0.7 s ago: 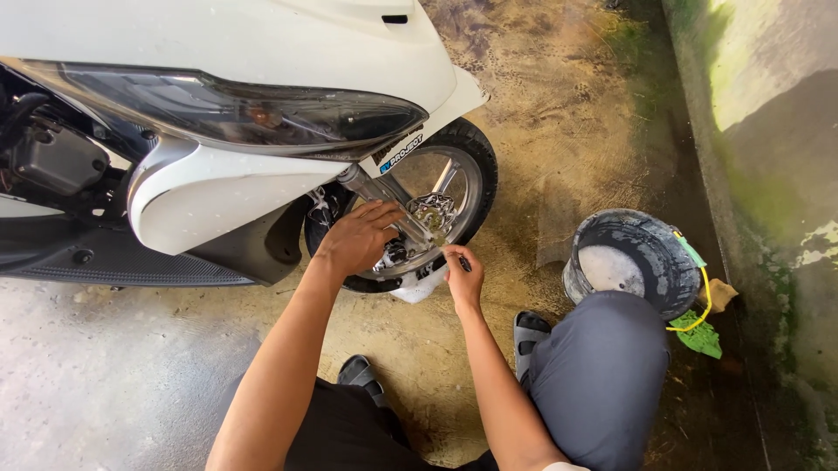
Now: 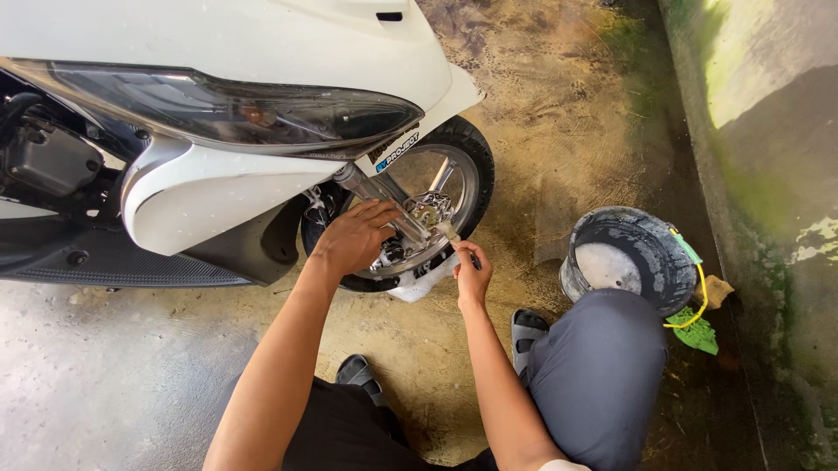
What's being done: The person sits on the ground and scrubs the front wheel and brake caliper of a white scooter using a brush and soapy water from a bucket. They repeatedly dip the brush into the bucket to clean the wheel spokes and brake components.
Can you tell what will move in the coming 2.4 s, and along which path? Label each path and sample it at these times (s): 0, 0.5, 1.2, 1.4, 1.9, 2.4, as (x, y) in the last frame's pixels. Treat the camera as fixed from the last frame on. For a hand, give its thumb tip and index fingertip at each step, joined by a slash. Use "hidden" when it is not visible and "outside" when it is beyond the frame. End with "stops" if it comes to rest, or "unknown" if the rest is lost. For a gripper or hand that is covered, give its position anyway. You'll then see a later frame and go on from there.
small black-handled brush: (460, 245) (456, 251) (446, 254) (442, 257) stops
right hand: (459, 247)/(457, 246) (452, 250)/(447, 249) (439, 258)/(434, 256) stops

